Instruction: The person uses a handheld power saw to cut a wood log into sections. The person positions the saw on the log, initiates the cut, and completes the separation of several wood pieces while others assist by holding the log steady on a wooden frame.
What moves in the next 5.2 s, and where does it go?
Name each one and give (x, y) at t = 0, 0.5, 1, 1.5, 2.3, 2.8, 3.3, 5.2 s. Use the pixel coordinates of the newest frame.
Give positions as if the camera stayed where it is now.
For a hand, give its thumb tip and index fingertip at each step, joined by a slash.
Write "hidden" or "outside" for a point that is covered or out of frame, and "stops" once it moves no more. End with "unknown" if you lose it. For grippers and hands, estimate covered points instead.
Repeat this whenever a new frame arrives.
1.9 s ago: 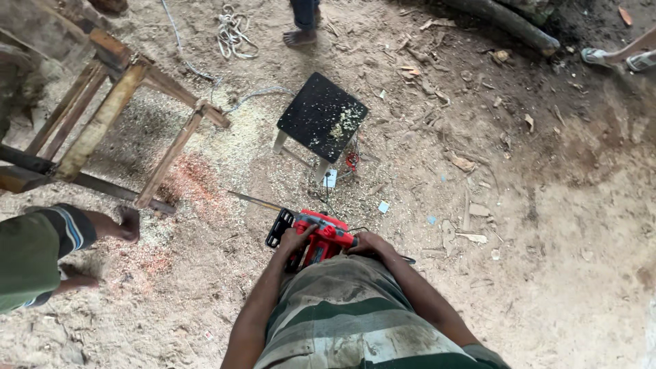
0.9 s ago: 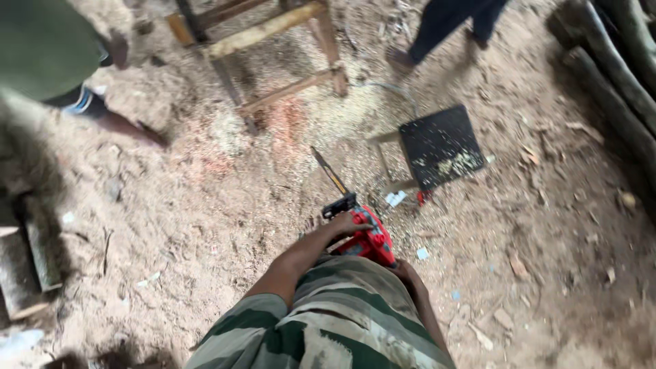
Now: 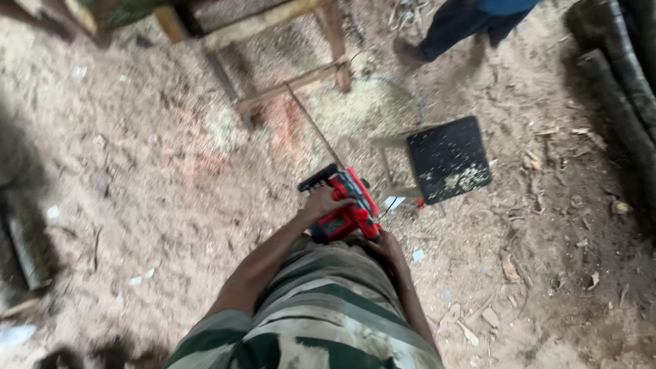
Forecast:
red and black electric chainsaw: (346, 202) (353, 81) (333, 19) (352, 21) (562, 159) (571, 150) (519, 84) (519, 84)
lichen-spotted log with an angled cut end: (128, 10) (128, 10) (128, 10) (128, 10) (128, 10) (128, 10) (128, 10) (164, 210)
left hand: (353, 204)/(342, 202) (348, 133)/(331, 130) (348, 115)/(327, 113) (352, 116)/(328, 111) (475, 198)/(467, 189) (464, 197)/(475, 180) (304, 94)/(294, 78) (277, 215)/(277, 201)
right hand: (360, 242)/(369, 226) (355, 181)/(363, 165) (353, 161)/(360, 151) (350, 162)/(359, 149) (444, 229)/(461, 231) (462, 229)/(482, 228) (441, 127)/(448, 124) unknown

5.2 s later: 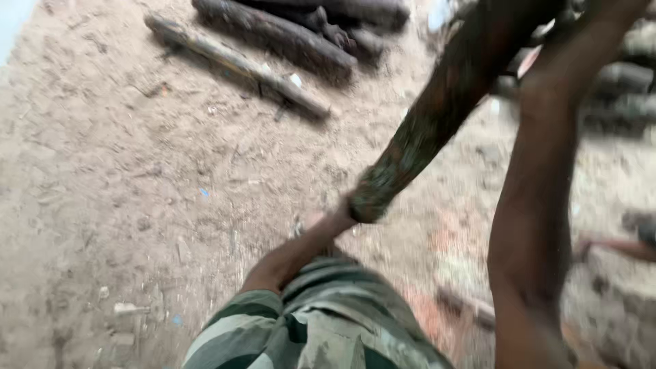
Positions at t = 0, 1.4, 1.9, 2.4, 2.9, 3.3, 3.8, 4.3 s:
left hand: (368, 187)/(383, 190) (393, 189)/(385, 179) (447, 225)/(442, 206) (477, 250)/(479, 236) (472, 238)/(467, 226) (454, 223)/(453, 219) (449, 241)/(448, 228) (464, 220)/(465, 213)

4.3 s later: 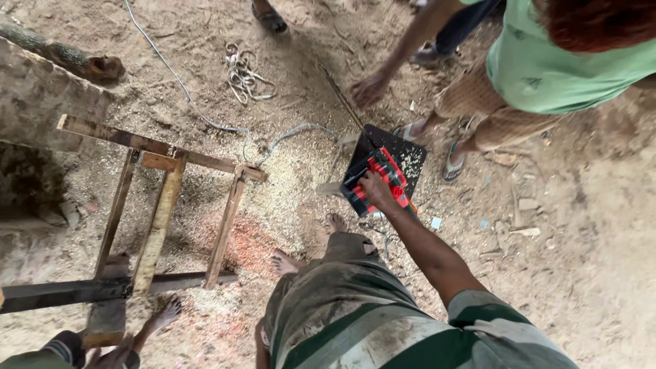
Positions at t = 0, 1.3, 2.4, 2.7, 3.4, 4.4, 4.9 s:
red and black electric chainsaw: (381, 176) (374, 178) (367, 191) stops
left hand: (274, 310)/(274, 307) (269, 323)/(268, 327) (286, 317)/(284, 317) (288, 317)/(286, 315) (292, 319)/(290, 318) (308, 302)/(310, 307) (302, 301)/(304, 306)
right hand: (362, 188)/(357, 182) (333, 181)/(338, 165) (311, 196)/(312, 192) (309, 201)/(310, 197) (330, 210)/(334, 204) (343, 223)/(343, 217) (343, 230)/(344, 223)

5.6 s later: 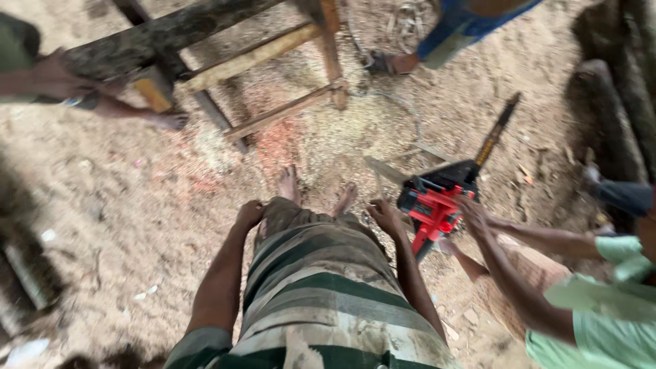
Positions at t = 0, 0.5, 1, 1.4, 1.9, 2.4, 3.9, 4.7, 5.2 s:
red and black electric chainsaw: (439, 207) (439, 207) (439, 207) (439, 207) (439, 207) (439, 207) (439, 207) (425, 239) (430, 239)
left hand: (272, 203)/(265, 205) (202, 178)/(187, 186) (166, 262)/(170, 256) (257, 212)/(244, 205) (159, 224)/(136, 233) (266, 177)/(254, 169) (241, 197)/(246, 199) (234, 203)/(239, 203) (242, 205)/(244, 203)
right hand: (367, 205)/(370, 200) (376, 205)/(378, 201) (372, 192)/(371, 189) (369, 176)/(371, 171) (366, 175)/(369, 169) (358, 195)/(362, 190) (378, 235)/(398, 234) (397, 220)/(390, 221) (406, 218)/(395, 219)

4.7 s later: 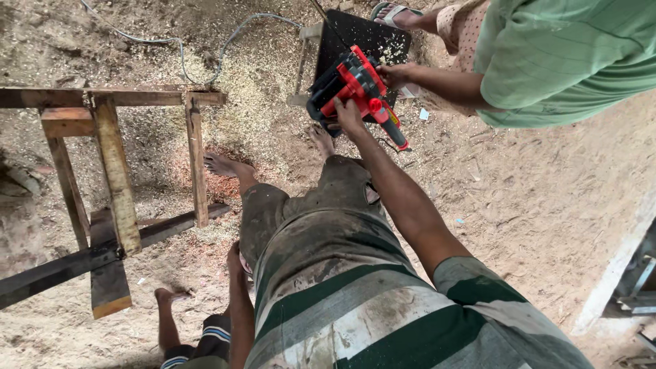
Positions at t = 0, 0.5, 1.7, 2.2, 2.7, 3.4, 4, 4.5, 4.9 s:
red and black electric chainsaw: (351, 87) (352, 82) (333, 70) (333, 70) (333, 70) (333, 70) (333, 70) (348, 61) (358, 57)
left hand: (240, 240)/(245, 233) (245, 235)/(247, 229) (245, 225)/(247, 223) (242, 226)/(243, 223) (241, 232)/(243, 229) (239, 229)/(236, 228) (259, 170)/(251, 165) (320, 135)/(309, 116) (351, 101)/(336, 85)
right hand: (335, 95)/(336, 100) (335, 85)/(334, 94) outside (310, 87)/(307, 68) (315, 101)/(313, 84) (317, 96)/(316, 82) (382, 117)/(400, 95) (378, 116)/(393, 97) (375, 127)/(384, 106)

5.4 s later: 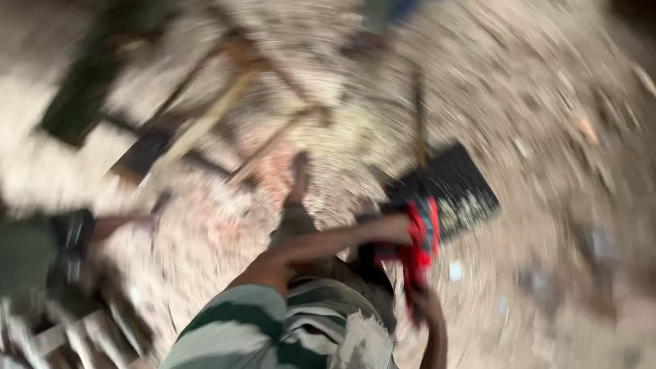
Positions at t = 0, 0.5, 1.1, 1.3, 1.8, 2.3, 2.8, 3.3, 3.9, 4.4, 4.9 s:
red and black electric chainsaw: (415, 234) (302, 291) (178, 254) (157, 234) (138, 204) (153, 211) (169, 210) (169, 191) (128, 122) (121, 120) (100, 117)
left hand: (415, 243)/(418, 239) (359, 274)/(349, 263) (247, 241)/(242, 227) (234, 229)/(228, 205) (228, 208)/(225, 198) (228, 204)/(231, 190) (235, 204)/(232, 188) (240, 191)/(231, 188) (205, 145)/(191, 145) (202, 145)/(188, 145) (181, 137)/(179, 137)
right hand: (403, 284)/(400, 279) (366, 314)/(366, 303) (286, 264)/(296, 246) (275, 250)/(281, 232) (270, 234)/(274, 226) (273, 231)/(276, 224) (281, 229)/(285, 222) (273, 220)/(279, 212) (238, 170)/(242, 165) (235, 172)/(240, 169) (225, 172)/(231, 170)

